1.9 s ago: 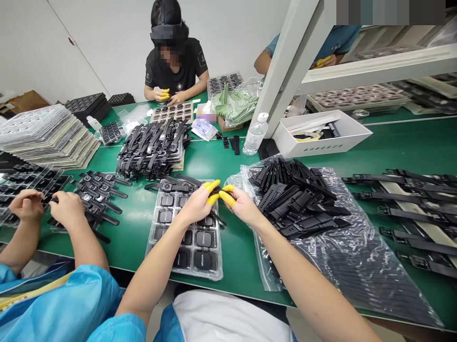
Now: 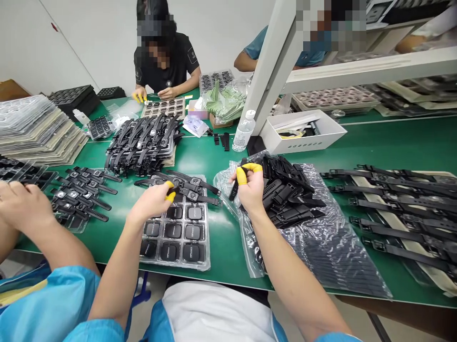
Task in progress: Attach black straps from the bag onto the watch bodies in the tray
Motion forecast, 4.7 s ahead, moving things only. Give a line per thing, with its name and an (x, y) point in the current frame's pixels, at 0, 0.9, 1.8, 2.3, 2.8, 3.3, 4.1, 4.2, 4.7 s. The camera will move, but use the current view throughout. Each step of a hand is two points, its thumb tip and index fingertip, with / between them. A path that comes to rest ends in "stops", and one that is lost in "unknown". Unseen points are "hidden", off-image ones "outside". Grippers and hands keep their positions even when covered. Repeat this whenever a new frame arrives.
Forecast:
black square watch body: (170, 194) (205, 188) (207, 189) (205, 189) (204, 191) (196, 183) (202, 186) stops
black two-piece watch strap: (235, 186) (215, 202) (218, 198) (218, 199) (216, 200) (217, 199) (212, 199) stops
left hand: (172, 195)/(174, 192) (200, 192)/(216, 182) (206, 192)/(214, 183) (203, 195)/(212, 187) (203, 193)/(212, 189) (203, 183)/(201, 179) (203, 192)/(211, 178) stops
right hand: (237, 168)/(241, 169) (206, 191)/(208, 195) (210, 187)/(215, 192) (208, 188)/(213, 195) (206, 189)/(210, 196) (208, 186)/(211, 196) (206, 191)/(209, 195) (206, 192)/(208, 196) (208, 189)/(213, 192)

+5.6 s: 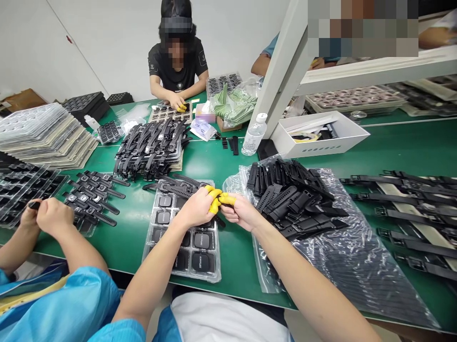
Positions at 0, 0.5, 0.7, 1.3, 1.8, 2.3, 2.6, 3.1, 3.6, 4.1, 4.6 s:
black square watch body: (216, 198) (209, 190) (202, 195) (196, 197) (203, 201) stops
black two-piece watch strap: (224, 207) (216, 195) (189, 192) (183, 194) (187, 197) (187, 197) (187, 197) hidden hidden hidden hidden
black square watch body: (165, 200) (165, 200) hidden hidden hidden (160, 200) (169, 184) (206, 186) (215, 193) (216, 192) (217, 196)
black two-piece watch strap: hidden hidden hidden hidden (257, 175) (264, 171) (245, 188) (221, 195) (229, 211) stops
left hand: (214, 203)/(223, 194) (201, 192)/(206, 175) (177, 187)/(182, 186) (168, 190)/(170, 189) (161, 204)/(161, 199) (162, 202)/(160, 199) (173, 188)/(172, 181) (206, 191)/(208, 180) (210, 196)/(223, 186) (212, 195)/(222, 185) (214, 199)/(222, 189)
right hand: (217, 199)/(224, 202) (214, 196)/(215, 198) (215, 198)/(211, 198) (202, 206)/(203, 202) (251, 188)/(250, 179) (279, 169)/(273, 165) (237, 183)/(237, 182) (217, 202)/(220, 206) (218, 198)/(220, 202) (220, 194)/(223, 197) (219, 197)/(223, 200)

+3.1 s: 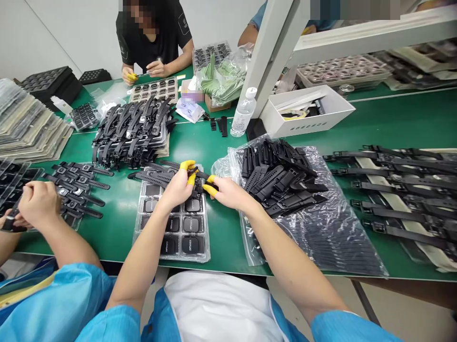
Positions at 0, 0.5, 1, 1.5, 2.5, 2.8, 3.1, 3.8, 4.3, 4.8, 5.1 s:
black square watch body: (193, 172) (201, 178) (202, 177) (204, 181) (155, 162) (199, 177) (202, 180) (203, 182) (205, 183) (202, 175) (188, 176)
black two-piece watch strap: (208, 180) (216, 195) (216, 193) (219, 194) (188, 178) (208, 192) (210, 191) (210, 195) (211, 195) (210, 180) (177, 175)
left hand: (193, 177)/(194, 165) (197, 182)/(209, 170) (199, 180)/(209, 170) (201, 184)/(209, 174) (164, 155)/(161, 155) (201, 180)/(207, 168) (197, 183)/(212, 173) (203, 182)/(212, 174) (204, 185)/(212, 176) (195, 176)/(198, 159) (160, 181)/(165, 178)
right hand: (205, 187)/(208, 191) (204, 183)/(207, 187) (206, 179)/(210, 182) (205, 182)/(210, 184) (203, 182)/(208, 184) (203, 182)/(207, 185) (204, 185)/(208, 187) (206, 182)/(210, 183) (205, 183)/(210, 185) (206, 178)/(208, 180) (206, 180)/(205, 179)

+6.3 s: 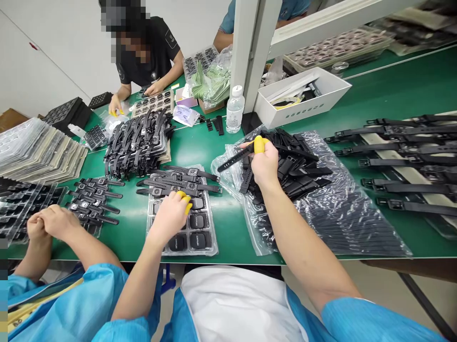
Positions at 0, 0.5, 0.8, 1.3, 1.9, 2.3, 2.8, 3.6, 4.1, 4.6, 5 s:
black square watch body: (198, 203) (196, 201) (191, 175) (202, 178) (201, 179) (203, 180) (197, 178) (194, 175) (202, 179) stops
black two-piece watch strap: (237, 158) (228, 174) (224, 178) (215, 190) (215, 190) (216, 189) (215, 187) (208, 189) (211, 190) stops
left hand: (188, 205)/(189, 202) (198, 204)/(194, 205) (194, 179)/(193, 173) (198, 183)/(209, 171) (199, 183)/(209, 170) (202, 182)/(210, 173) (203, 180)/(203, 171) (200, 177)/(202, 166) (201, 183)/(211, 172) (202, 182)/(210, 170) (204, 185)/(211, 175)
right hand: (256, 136)/(248, 146) (229, 148)/(223, 161) (220, 156)/(217, 170) (203, 182)/(207, 184) (204, 179)/(209, 180) (203, 177)/(210, 175) (205, 173)/(208, 174) (201, 181)/(207, 183) stops

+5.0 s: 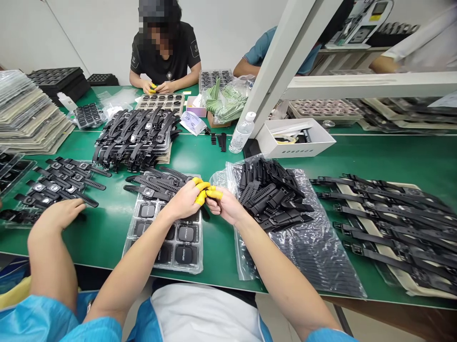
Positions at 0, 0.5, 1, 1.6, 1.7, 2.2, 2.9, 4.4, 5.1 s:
black square watch body: (204, 192) (198, 184) (184, 196) (188, 212) (189, 213) (198, 215) (196, 215) stops
black two-piece watch strap: (208, 204) (206, 190) (194, 198) (199, 217) (202, 219) (210, 222) stops
black square watch body: hidden hidden hidden hidden hidden hidden hidden (169, 191) (205, 187)
black two-piece watch strap: hidden hidden hidden hidden hidden hidden hidden (252, 171) (215, 203)
left hand: (202, 195)/(212, 186) (195, 184)/(200, 172) (164, 186)/(170, 186) (177, 201)/(176, 199) (183, 204)/(181, 202) (203, 218)/(199, 224) (189, 214)/(191, 212) (174, 195)/(170, 190) (199, 189)/(211, 179)
right hand: (205, 191)/(209, 195) (204, 188)/(205, 192) (205, 198)/(207, 203) (210, 222)/(215, 221) (208, 217)/(218, 217) (201, 219)/(208, 222) (198, 210)/(199, 210) (265, 164)/(256, 160) (207, 190)/(208, 194)

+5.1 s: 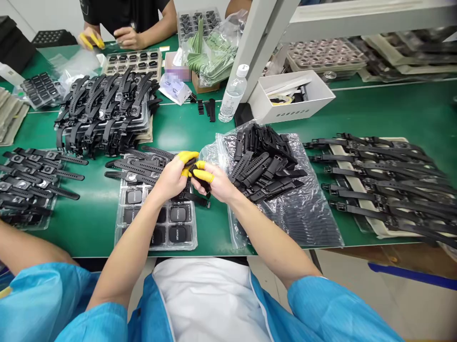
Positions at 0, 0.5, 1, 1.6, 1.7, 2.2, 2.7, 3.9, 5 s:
black square watch body: (191, 165) (191, 165) (192, 170) (187, 166) (185, 163) (143, 151) (192, 166) (193, 168) (168, 166)
black two-piece watch strap: (204, 182) (205, 179) (207, 179) (205, 179) (207, 183) (176, 168) (199, 181) (201, 182) (182, 169)
left hand: (185, 169)/(197, 156) (186, 168)/(198, 156) (189, 173)/(198, 162) (191, 168)/(190, 160) (192, 166)/(189, 161) (156, 143)/(149, 144) (184, 173)/(199, 158) (190, 173)/(200, 155) (153, 163)/(162, 155)

